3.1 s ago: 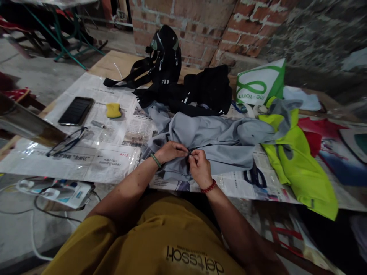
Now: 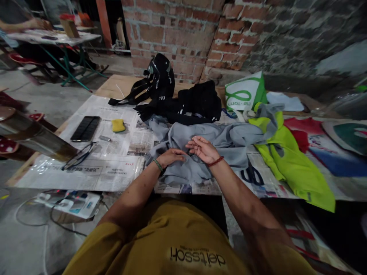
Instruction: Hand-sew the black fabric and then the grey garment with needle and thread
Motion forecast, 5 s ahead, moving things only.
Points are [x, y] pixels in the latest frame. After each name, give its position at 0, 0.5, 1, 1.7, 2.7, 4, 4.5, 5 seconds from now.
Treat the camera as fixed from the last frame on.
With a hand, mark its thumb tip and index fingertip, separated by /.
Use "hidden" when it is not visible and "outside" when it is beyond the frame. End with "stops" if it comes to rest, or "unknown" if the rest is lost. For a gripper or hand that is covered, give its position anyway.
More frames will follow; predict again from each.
grey garment: [201, 139] [197, 146] [199, 146] [200, 146] [204, 142] [201, 143] [207, 140] [205, 142]
sewing needle with thread: [187, 145] [199, 128] [208, 113] [220, 104] [189, 149] [195, 152] [201, 150] [200, 151]
left hand: [187, 161]/[188, 157] [184, 158]/[186, 156] [184, 158]/[186, 155] [183, 158]/[187, 156] [185, 159]/[188, 156] [149, 153]/[151, 157] [157, 151]/[159, 154] [152, 151]/[158, 148]
right hand: [192, 138]/[193, 139] [203, 119]/[205, 121] [213, 105]/[215, 106] [228, 96]/[229, 95] [188, 148]/[188, 150] [196, 150]/[194, 152] [203, 149]/[201, 150] [203, 150]/[201, 151]

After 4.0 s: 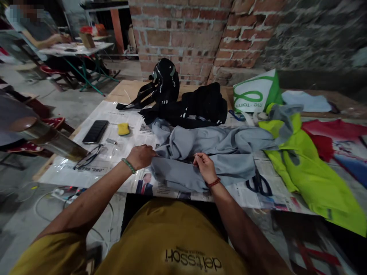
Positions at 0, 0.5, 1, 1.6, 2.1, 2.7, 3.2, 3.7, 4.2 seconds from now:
sewing needle with thread: [194, 157] [201, 156] [200, 157] [201, 157] [208, 136] [193, 158] [203, 161] [196, 161] [198, 162]
left hand: [149, 157]/[151, 160] [154, 156]/[156, 159] [151, 155]/[158, 152] [189, 172]/[188, 170] [189, 171]/[190, 171] [189, 170]/[191, 171] [191, 175]/[193, 178] [189, 168]/[191, 170] [191, 174]/[192, 176]
right hand: [195, 155]/[194, 157] [202, 154]/[200, 155] [202, 156]/[200, 156] [203, 154]/[201, 155] [212, 134]/[210, 132] [197, 160]/[190, 161] [207, 161]/[202, 159] [200, 164]/[192, 163] [202, 160]/[198, 160]

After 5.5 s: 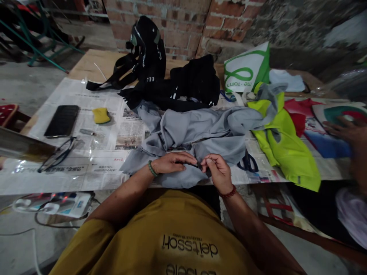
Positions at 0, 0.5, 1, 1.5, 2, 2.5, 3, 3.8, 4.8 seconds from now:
sewing needle with thread: [203, 162] [204, 162] [204, 158] [200, 165] [199, 166] [189, 156] [185, 161] [187, 162] [185, 149]
left hand: [188, 169]/[199, 167] [188, 164]/[197, 155] [179, 159]/[189, 144] [176, 171]/[176, 168] [182, 175]/[182, 174] [183, 172]/[182, 170] [182, 170]/[182, 170] [185, 169]/[186, 168] [183, 155]/[185, 154]
right hand: [207, 159]/[206, 159] [208, 160]/[206, 160] [207, 156]/[206, 156] [203, 163]/[200, 163] [202, 166]/[198, 163] [194, 157]/[186, 158] [190, 159]/[184, 162] [188, 157]/[182, 151] [186, 145]/[188, 150]

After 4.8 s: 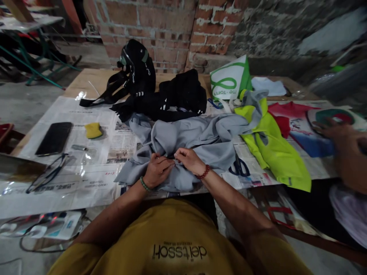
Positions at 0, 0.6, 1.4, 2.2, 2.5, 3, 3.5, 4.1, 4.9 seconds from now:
sewing needle with thread: [174, 159] [170, 160] [181, 163] [170, 161] [170, 159] [181, 149] [183, 132] [216, 95] [184, 130]
left hand: [173, 164]/[175, 164] [168, 159]/[168, 159] [169, 163]/[168, 163] [170, 163]/[169, 164] [170, 162]/[169, 163] [169, 163]/[167, 164] [170, 168]/[169, 168] [170, 170]/[169, 169] [166, 159]/[169, 155]
right hand: [174, 154]/[177, 159] [182, 153]/[178, 152] [183, 164]/[182, 167] [172, 163]/[170, 164] [174, 159]/[172, 160] [182, 146]/[184, 146] [192, 119]/[194, 120] [232, 75]/[236, 76] [184, 132]/[182, 132]

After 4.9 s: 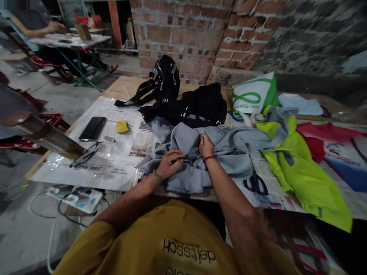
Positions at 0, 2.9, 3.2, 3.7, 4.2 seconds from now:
sewing needle with thread: [200, 137] [199, 137] [204, 137] [207, 139] [197, 158]
left hand: [182, 160]/[184, 157] [239, 180]/[236, 178] [186, 153]/[185, 158] [178, 172]/[181, 168] [177, 163]/[181, 155]
right hand: [200, 138]/[198, 138] [200, 139]/[197, 137] [206, 136]/[204, 136] [209, 136]/[208, 138] [200, 158]/[197, 157]

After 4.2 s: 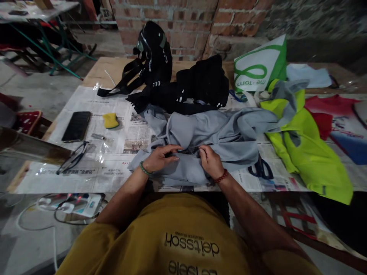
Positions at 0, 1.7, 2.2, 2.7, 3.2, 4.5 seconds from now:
grey garment: [201, 140] [207, 141] [207, 141] [209, 140] [210, 141] [205, 138]
sewing needle with thread: [200, 149] hidden [194, 165] [193, 163] [193, 162] [195, 153]
left hand: [179, 159]/[182, 148] [188, 159]/[188, 159] [188, 160]/[188, 159] [189, 160]/[190, 160] [191, 165]/[193, 165] [189, 160]/[192, 159]

